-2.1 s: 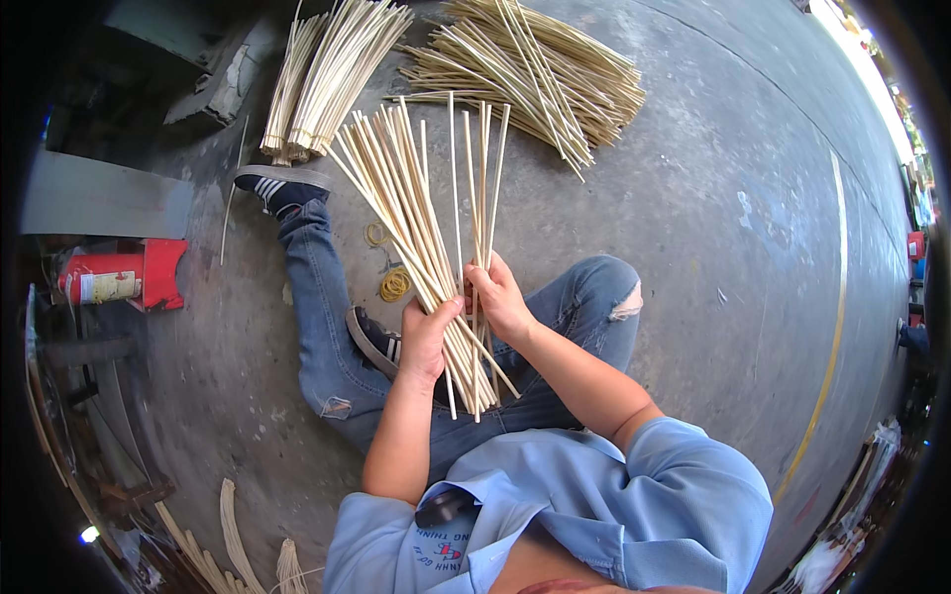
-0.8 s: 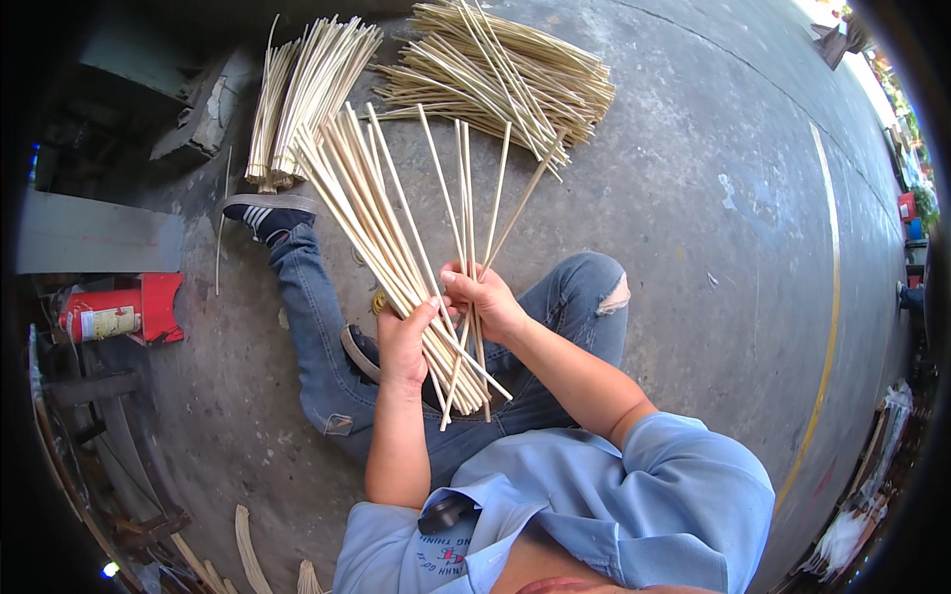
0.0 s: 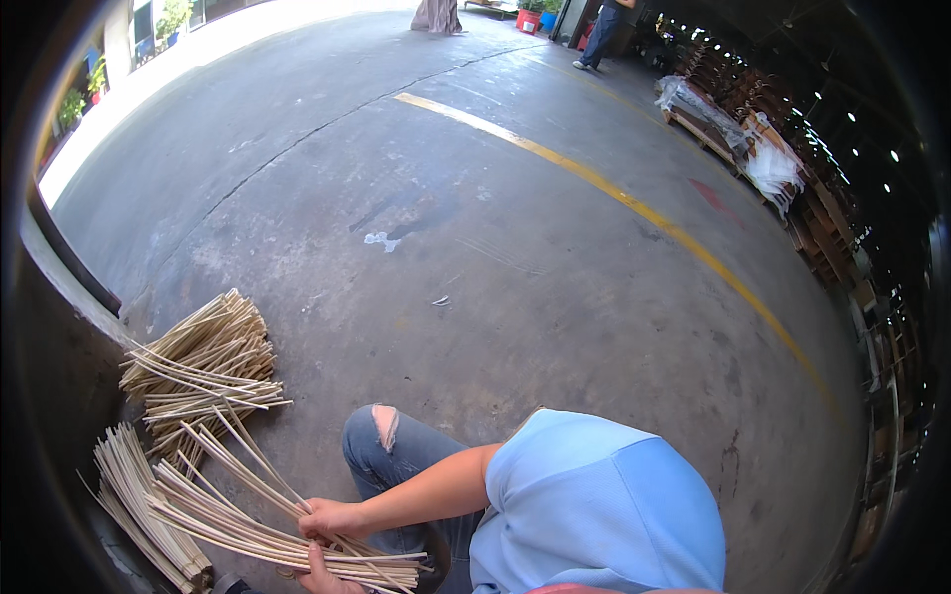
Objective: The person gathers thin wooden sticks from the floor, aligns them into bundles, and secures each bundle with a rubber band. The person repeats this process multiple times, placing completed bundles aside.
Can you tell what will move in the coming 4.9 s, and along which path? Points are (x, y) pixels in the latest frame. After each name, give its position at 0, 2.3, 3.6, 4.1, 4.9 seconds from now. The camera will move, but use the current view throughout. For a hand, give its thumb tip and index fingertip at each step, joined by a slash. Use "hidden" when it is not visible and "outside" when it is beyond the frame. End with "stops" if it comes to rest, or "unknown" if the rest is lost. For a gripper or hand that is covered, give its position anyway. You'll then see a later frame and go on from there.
bundle of thin wooden sticks: (267, 535) (296, 554) (294, 548) stops
left hand: (311, 544)/(310, 540) (331, 564)/(320, 556) (330, 565)/(316, 557) (324, 566)/(312, 557) (320, 569)/(309, 567)
right hand: (294, 529)/(298, 529) (311, 555)/(315, 556) (305, 559)/(306, 560) (306, 555)/(312, 556) (306, 549)/(310, 550)

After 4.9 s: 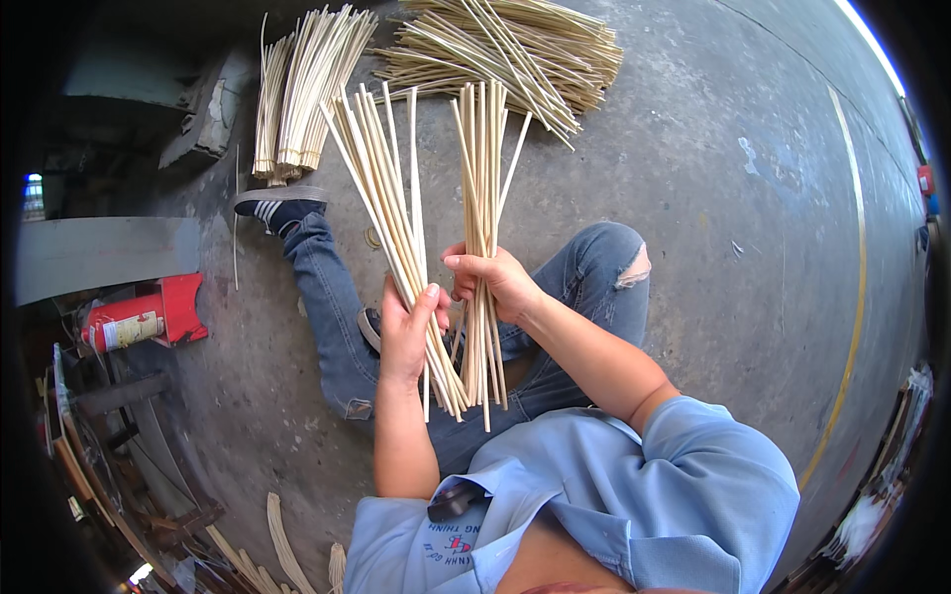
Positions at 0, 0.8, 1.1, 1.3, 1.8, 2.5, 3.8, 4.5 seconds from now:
bundle of thin wooden sticks: (446, 249) (446, 253) (447, 255) (449, 255) (456, 254) (468, 253) (476, 250) (465, 251)
left hand: (436, 287)/(425, 272) (423, 286)/(427, 274) (425, 287)/(430, 277) (430, 286)/(431, 275) (430, 283)/(430, 273) (421, 275)/(427, 272) (413, 274)/(422, 282) (441, 284)/(445, 291)

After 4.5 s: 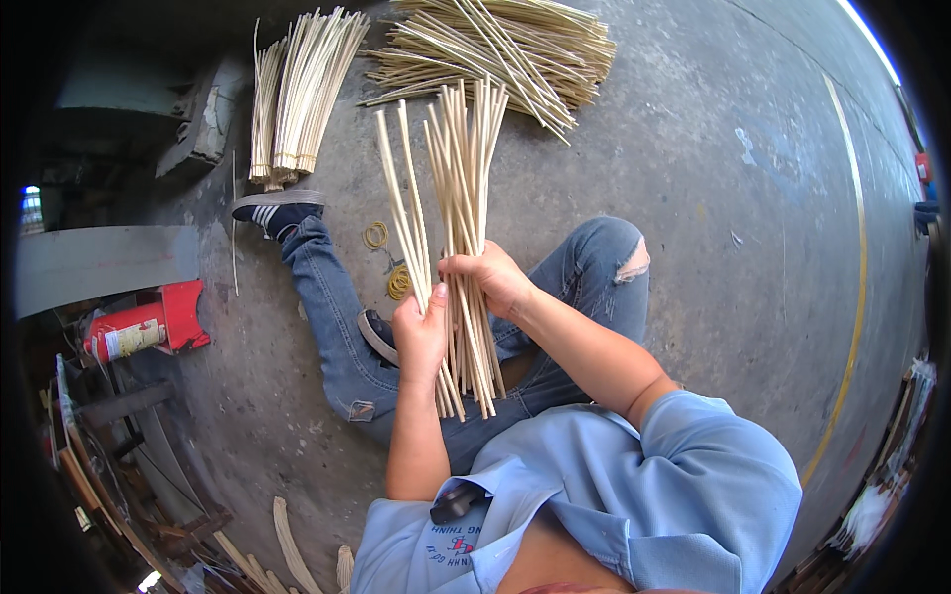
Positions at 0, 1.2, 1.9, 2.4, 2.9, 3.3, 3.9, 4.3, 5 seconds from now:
bundle of thin wooden sticks: (464, 249) (470, 237) (469, 216) (469, 177) (291, 261) (228, 347) (304, 359) (295, 373) (307, 371)
left hand: (440, 284)/(445, 290) (470, 272)/(455, 264) (478, 236)/(466, 203) (488, 240)/(470, 196) (349, 362)/(324, 311) (293, 396)/(283, 393) (348, 385)/(330, 397) (334, 399)/(301, 414) (285, 357)/(282, 356)
right hand: (442, 262)/(442, 256) (451, 252)/(439, 242) (432, 274)/(405, 219) (430, 255)/(421, 234) (245, 340)/(213, 309) (242, 378)/(226, 338) (448, 176)/(454, 157) (500, 101)/(522, 67) (533, 80)/(534, 62)

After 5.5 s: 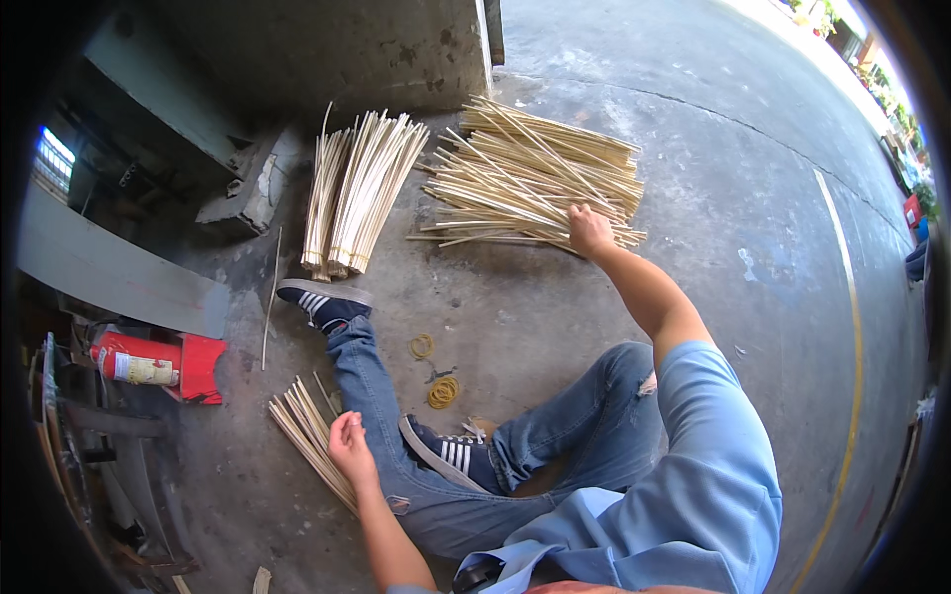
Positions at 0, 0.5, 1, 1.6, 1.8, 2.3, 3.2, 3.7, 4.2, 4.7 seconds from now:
bundle of thin wooden sticks: (535, 211) (437, 273) (513, 307) (499, 306) (444, 318) (405, 357) (487, 297) (395, 312) (461, 373) (473, 384)
left hand: (352, 415)/(351, 411) (488, 316)/(467, 281) (535, 358)/(533, 332) (528, 361)/(526, 341) (492, 372)/(487, 342) (421, 383)/(428, 356) (495, 340)/(476, 322) (445, 346)/(437, 338) (490, 406)/(489, 399) (501, 421)/(502, 420)
right hand: (574, 226)/(573, 218) (506, 357)/(498, 343) (517, 379)/(503, 347) (511, 390)/(494, 360) (503, 414)/(493, 401) (521, 450)/(495, 442) (470, 360)/(472, 331) (474, 407)/(467, 392) (495, 370)/(495, 374) (484, 383)/(485, 381)

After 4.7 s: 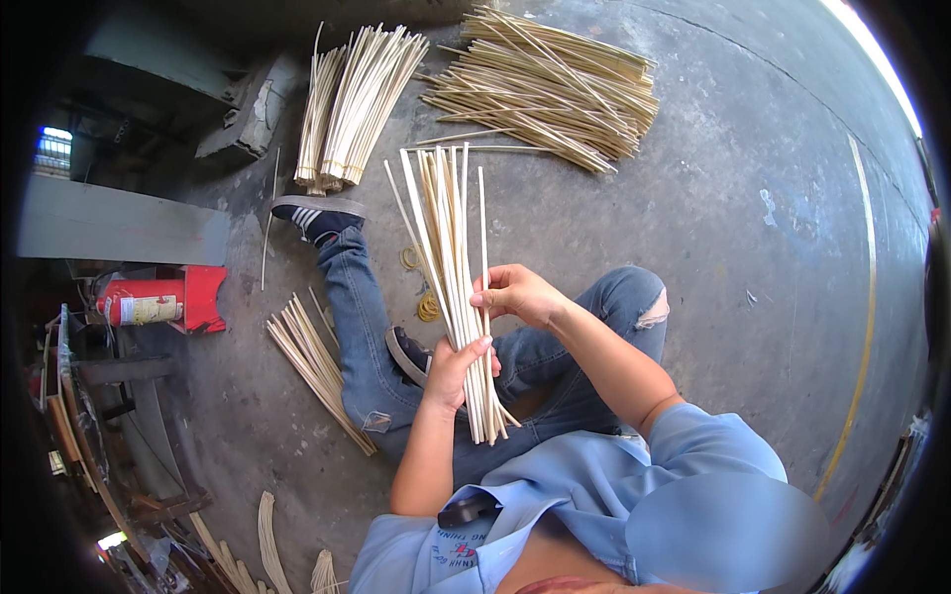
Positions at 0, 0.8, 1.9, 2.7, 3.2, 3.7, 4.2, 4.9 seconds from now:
bundle of thin wooden sticks: (458, 297) (449, 298) (442, 304) (452, 296) (462, 275) (456, 273) (454, 289) (463, 285)
left hand: (486, 339)/(488, 338) (470, 333)/(473, 324) (462, 333)/(460, 326) (469, 330)/(471, 319) (485, 319)/(489, 320) (480, 323)/(482, 319) (466, 326)/(472, 319) (467, 325)/(469, 315)
right hand: (469, 297)/(471, 295) (470, 280)/(469, 289) (476, 285)/(472, 290) (482, 268)/(474, 283) (481, 274)/(482, 281) (471, 282)/(475, 286) stops

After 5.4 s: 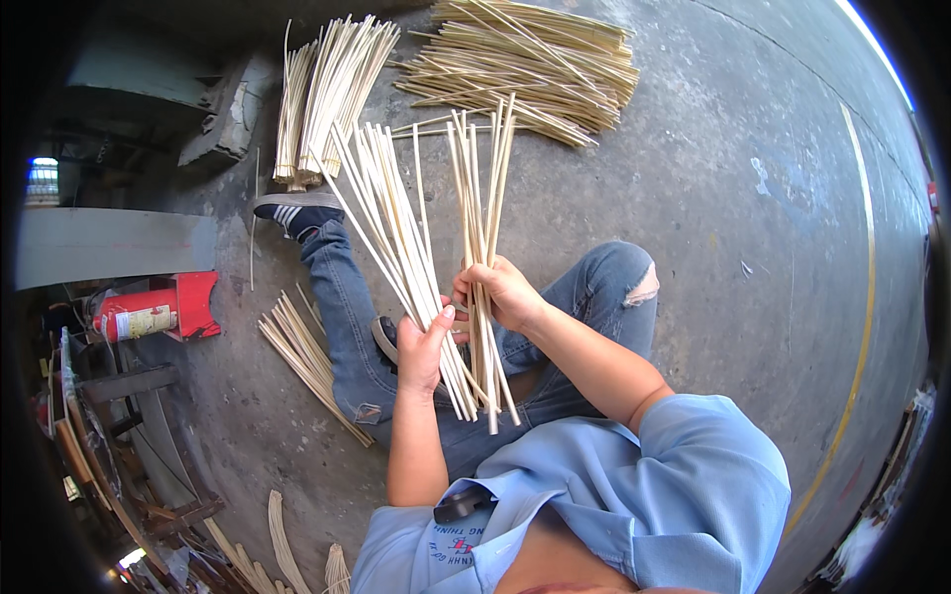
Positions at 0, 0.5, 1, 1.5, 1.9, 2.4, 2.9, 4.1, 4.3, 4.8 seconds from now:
bundle of thin wooden sticks: (449, 270) (452, 269) (455, 270) (456, 270) (459, 269) (457, 272) (461, 270) (482, 260) (495, 247) (662, 205)
left hand: (449, 306)/(449, 299) (460, 314)/(463, 305) (441, 308)/(443, 303) (450, 307)/(456, 301) (452, 308)/(454, 298) (447, 306)/(447, 291) (454, 300)/(455, 287) (458, 292)/(462, 289) (473, 279)/(475, 272) (499, 102)/(479, 115)
right hand: (456, 271)/(454, 275) (450, 278)/(453, 279) (449, 267)/(449, 272) (448, 280)/(449, 281) (444, 286)/(446, 287) (434, 296)/(433, 293) (443, 289)/(444, 287) (460, 272)/(457, 274) (478, 258)/(470, 260) (656, 187)/(647, 180)

